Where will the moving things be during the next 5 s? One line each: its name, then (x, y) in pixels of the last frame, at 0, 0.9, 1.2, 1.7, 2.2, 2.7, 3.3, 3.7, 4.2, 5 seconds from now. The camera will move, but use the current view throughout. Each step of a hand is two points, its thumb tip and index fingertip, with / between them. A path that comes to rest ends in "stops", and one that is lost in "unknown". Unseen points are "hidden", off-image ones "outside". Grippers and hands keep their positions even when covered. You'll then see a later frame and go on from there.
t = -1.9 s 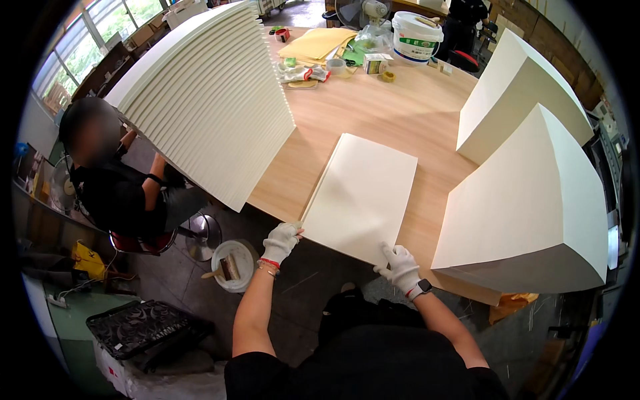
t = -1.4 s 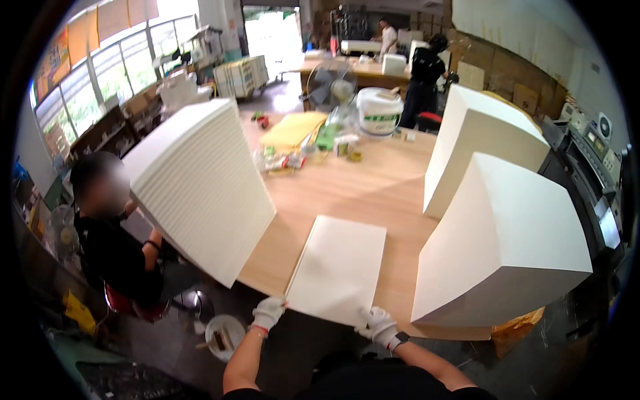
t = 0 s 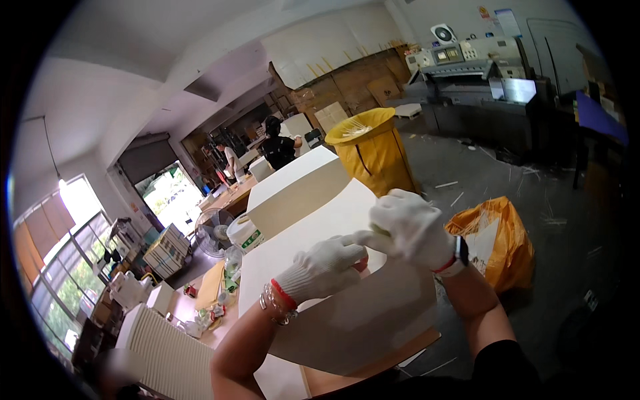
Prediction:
left hand: (353, 271)/(355, 263) (363, 277)/(346, 265) (360, 273)/(358, 251) (363, 276)/(365, 241) (364, 273)/(371, 246) (365, 273)/(375, 244) (367, 273)/(374, 247) (364, 275)/(374, 246) (360, 274)/(371, 247) (362, 275)/(374, 251)
right hand: (361, 228)/(386, 226) (389, 217)/(387, 204) (390, 220)/(387, 205) (391, 224)/(390, 204) (389, 221)/(388, 205) (388, 216)/(390, 208) (392, 219)/(391, 206) (389, 212)/(394, 213) (390, 216)/(391, 209) (393, 209)/(394, 211)

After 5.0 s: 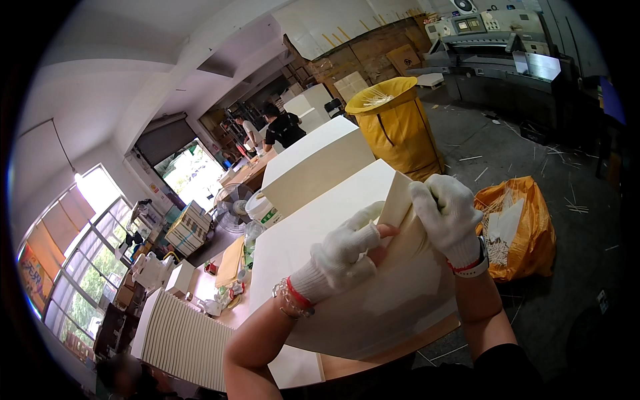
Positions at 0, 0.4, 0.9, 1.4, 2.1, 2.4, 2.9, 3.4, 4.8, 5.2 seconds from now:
sheaf of white paper: (316, 226) (316, 226) (318, 225) (306, 243) (214, 204) (179, 244) (208, 292) (282, 347) stops
left hand: (380, 262)/(394, 237) (374, 256)/(389, 233) (386, 265)/(391, 237) (398, 243)/(396, 202) (170, 215)/(151, 193) (140, 251)/(131, 243) (244, 317)/(220, 306) (294, 371)/(286, 364) (289, 389)/(285, 384) (288, 384)/(288, 388)
right hand: (417, 190)/(418, 191) (415, 201)/(417, 190) (424, 194)/(422, 192) (402, 249)/(406, 241) (287, 333)/(271, 317) (286, 333)/(269, 316) (302, 348)/(296, 326) (333, 350)/(333, 342) (340, 380)/(337, 369) (339, 378)/(338, 369)

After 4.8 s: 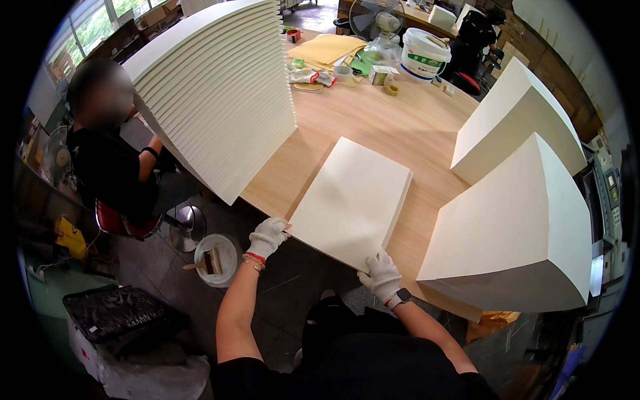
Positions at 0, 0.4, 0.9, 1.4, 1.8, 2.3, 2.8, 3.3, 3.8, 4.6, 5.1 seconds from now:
sheaf of white paper: (352, 203) (355, 201) (419, 268) stops
sheaf of white paper: hidden hidden (548, 208) (548, 208) (553, 185) (556, 190) (558, 188) (553, 186) stops
left hand: (288, 235)/(289, 226) (289, 226)/(280, 229) (292, 218)/(285, 199) (551, 263)/(563, 264) (565, 262)/(571, 260) (569, 269)/(574, 268) (567, 283)/(578, 266) (564, 280)/(577, 271) (562, 273)/(573, 268) (562, 278)/(576, 270) (565, 273)/(575, 270)
right hand: (360, 274)/(369, 262) (359, 270)/(367, 261) (372, 294)/(371, 283) (586, 294)/(586, 289) (595, 274)/(587, 281) (595, 272)/(596, 267) (591, 272)/(597, 267) stops

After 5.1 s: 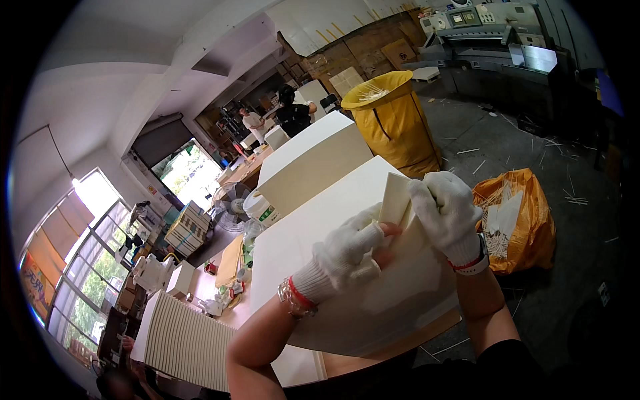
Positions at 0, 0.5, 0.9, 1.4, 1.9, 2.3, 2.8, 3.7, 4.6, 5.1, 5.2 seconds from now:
sheaf of white paper: (315, 224) (315, 224) (314, 225) (315, 223) (315, 224) (315, 223) (312, 225) (253, 174) (172, 280) (283, 317) (306, 336)
left hand: (382, 259)/(394, 234) (381, 264)/(392, 232) (378, 257)/(388, 232) (381, 258)/(396, 225) (385, 263)/(385, 236) (378, 260)/(387, 237) (382, 261)/(389, 228) (215, 193)/(195, 157) (186, 306)/(173, 300) (300, 338)/(284, 327) (292, 360)/(280, 351)
right hand: (415, 199)/(413, 186) (413, 201)/(411, 184) (413, 200)/(411, 186) (413, 202)/(412, 187) (417, 196)/(415, 186) (413, 194)/(415, 192) (420, 200)/(419, 189) (309, 323)/(301, 303) (269, 346)/(253, 323) (325, 347)/(323, 339) (330, 352)/(334, 340)

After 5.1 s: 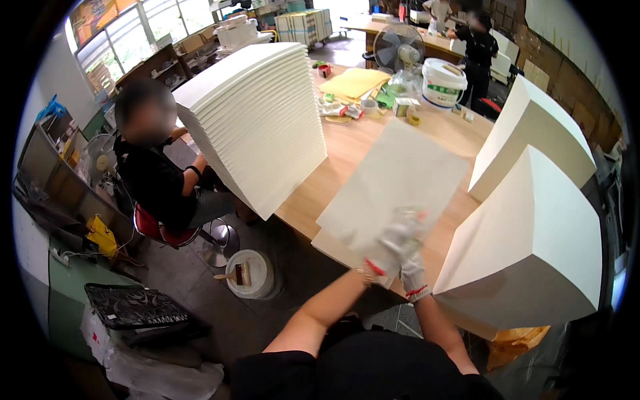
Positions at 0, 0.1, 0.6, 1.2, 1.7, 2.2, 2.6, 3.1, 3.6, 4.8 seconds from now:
sheaf of white paper: (395, 190) (390, 220) (378, 216) (375, 214) (471, 296) stops
sheaf of white paper: hidden hidden hidden hidden (561, 230) (561, 230) (563, 217) (559, 204) (551, 205) (559, 208)
left hand: (415, 235)/(421, 213) (366, 238)/(368, 220) (317, 253)/(320, 243) (315, 251)/(316, 245) (313, 250)/(311, 245) (423, 211)/(431, 197) (569, 284)/(578, 270) (567, 268)/(571, 265) (570, 272)/(573, 267) (568, 275)/(573, 270)
right hand: (398, 253)/(399, 241) (391, 258)/(398, 250) (381, 294)/(392, 275) (383, 293)/(392, 276) (388, 305)/(394, 289) (579, 318)/(575, 312) (586, 295)/(585, 300) (604, 269)/(599, 284) (588, 304)/(587, 294) (604, 267)/(599, 279)

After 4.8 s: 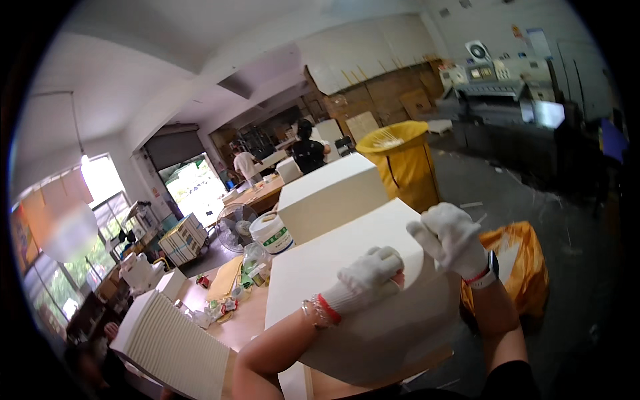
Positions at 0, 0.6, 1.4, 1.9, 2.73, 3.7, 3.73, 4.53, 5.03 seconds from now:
left hand: (396, 280)/(395, 272) (385, 273)/(386, 270) (388, 282)/(383, 269) (393, 289)/(396, 265) (384, 287)/(400, 258) (393, 289)/(402, 261) (393, 288)/(403, 260) (388, 281)/(400, 261) (395, 287)/(402, 259)
right hand: (409, 231)/(429, 236) (423, 228)/(426, 221) (426, 230)/(425, 218) (426, 236)/(427, 219) stops

